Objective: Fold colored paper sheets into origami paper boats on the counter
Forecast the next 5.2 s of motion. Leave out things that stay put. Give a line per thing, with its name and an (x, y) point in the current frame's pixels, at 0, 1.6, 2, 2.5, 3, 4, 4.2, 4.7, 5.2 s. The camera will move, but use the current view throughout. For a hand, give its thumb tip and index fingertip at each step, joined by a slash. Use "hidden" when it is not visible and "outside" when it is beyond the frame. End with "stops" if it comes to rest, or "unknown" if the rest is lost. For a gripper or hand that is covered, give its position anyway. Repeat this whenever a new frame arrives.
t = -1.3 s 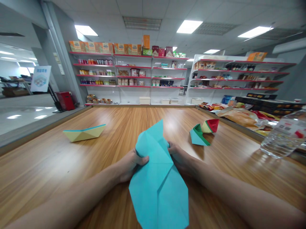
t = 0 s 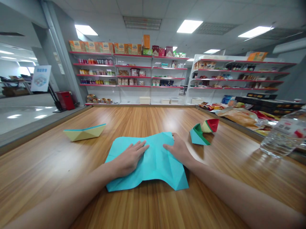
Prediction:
turquoise paper sheet: (148, 160) (151, 148) (153, 147) (148, 156) (146, 157) (140, 149) (139, 150) (143, 138) (145, 133)
left hand: (143, 155)/(150, 146) (125, 135)/(126, 131) (125, 139)/(127, 136) (131, 139)/(135, 136) (136, 144)/(140, 144) (131, 152)/(137, 146) (131, 154)/(136, 147) (113, 137)/(126, 150) (128, 142)/(119, 152)
right hand: (165, 144)/(168, 135) (162, 146)/(169, 136) (163, 145)/(171, 137) (158, 152)/(165, 149) (157, 154)/(165, 150) (163, 149)/(156, 148) (161, 153)/(155, 149) (163, 141)/(167, 150) (164, 139)/(171, 147)

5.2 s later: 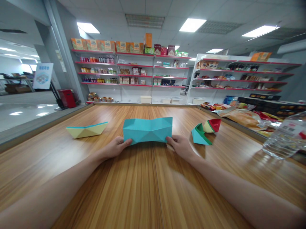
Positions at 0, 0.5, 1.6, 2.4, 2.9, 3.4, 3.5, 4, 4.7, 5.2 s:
turquoise paper sheet: (148, 131) (150, 135) (154, 158) (154, 156) (154, 160) (156, 150) (155, 149) (154, 150) (153, 149) (152, 148)
left hand: (132, 140)/(122, 149) (132, 137)/(129, 144) (151, 165)/(160, 153) (142, 150)/(142, 139) (139, 145)/(141, 139) (148, 160)/(156, 156) (147, 158)/(154, 155) (145, 158)/(149, 147) (143, 156)/(148, 144) (139, 143)/(142, 136)
right hand: (167, 137)/(173, 146) (168, 136)/(173, 145) (152, 162)/(150, 145) (161, 148)/(162, 138) (155, 171)/(144, 159) (158, 153)/(152, 145) (160, 151)/(153, 144) (157, 171)/(147, 155) (157, 161)/(152, 148) (156, 158)/(152, 148)

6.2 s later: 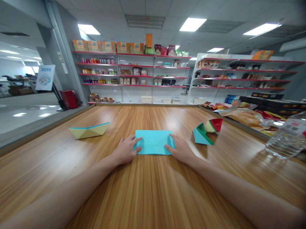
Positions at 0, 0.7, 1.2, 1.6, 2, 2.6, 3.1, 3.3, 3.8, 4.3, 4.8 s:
turquoise paper sheet: (154, 142) (152, 137) (153, 136) (152, 136) (152, 137) (151, 135) (152, 135) (152, 136) (150, 139) (149, 145) (150, 144)
left hand: (140, 147)/(142, 138) (139, 141)/(139, 135) (139, 141)/(138, 140) (138, 140)/(138, 140) (138, 140)/(138, 139) (137, 136)/(136, 140) (137, 134)/(132, 143) (136, 135)/(131, 144) (134, 139)/(134, 130) (148, 155)/(153, 145) unknown
right hand: (166, 145)/(169, 135) (168, 140)/(167, 133) (167, 139)/(165, 137) (168, 139)/(165, 137) (168, 139)/(165, 138) (165, 142)/(164, 139) (167, 139)/(165, 136) (166, 140)/(165, 138) (165, 144)/(164, 141) (164, 147)/(159, 140) (166, 145)/(164, 133)

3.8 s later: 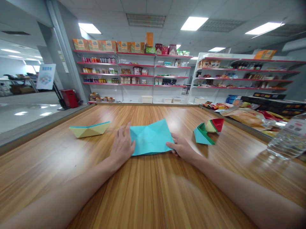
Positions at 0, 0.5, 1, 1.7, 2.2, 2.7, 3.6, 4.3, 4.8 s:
turquoise paper sheet: (151, 139) (150, 144) (151, 144) (154, 146) (153, 145) (154, 146) (155, 147) (156, 141) (155, 138)
left hand: (135, 139)/(135, 129) (149, 155)/(153, 145) unknown
right hand: (166, 144)/(165, 141) (165, 147)/(160, 140) (167, 145)/(165, 132) (170, 139)/(165, 132) (167, 141)/(166, 145) (167, 145)/(169, 148) (165, 145)/(162, 139) (167, 139)/(164, 142) (167, 138)/(165, 143)

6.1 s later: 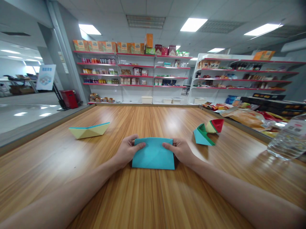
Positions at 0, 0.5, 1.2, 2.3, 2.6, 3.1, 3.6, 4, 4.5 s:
turquoise paper sheet: (153, 153) (156, 156) (156, 155) (157, 152) (157, 154) (158, 149) (158, 145) (155, 131) (154, 142)
left hand: (147, 144)/(138, 146) (157, 166)/(164, 152) unknown
right hand: (163, 144)/(165, 150) (163, 145)/(168, 151) (160, 154)/(161, 143) (153, 164)/(151, 146) (163, 152)/(161, 141) (163, 157)/(159, 141) (164, 159)/(158, 143) (168, 123)/(167, 126) (159, 130)/(162, 126)

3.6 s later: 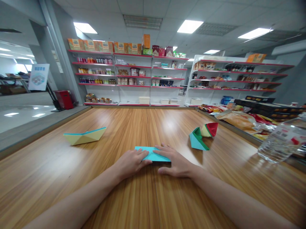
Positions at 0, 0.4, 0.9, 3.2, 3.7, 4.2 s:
turquoise paper sheet: (153, 154) (150, 141) (149, 153) (132, 159) (129, 161) (138, 157)
left hand: (150, 161)/(151, 155) (141, 138)/(143, 145) (148, 143)/(153, 146) (124, 148)/(126, 150) (122, 145)/(123, 151) (131, 140)/(131, 149)
right hand: (159, 170)/(154, 152) (163, 133)/(162, 135) (154, 140)/(157, 134) unknown

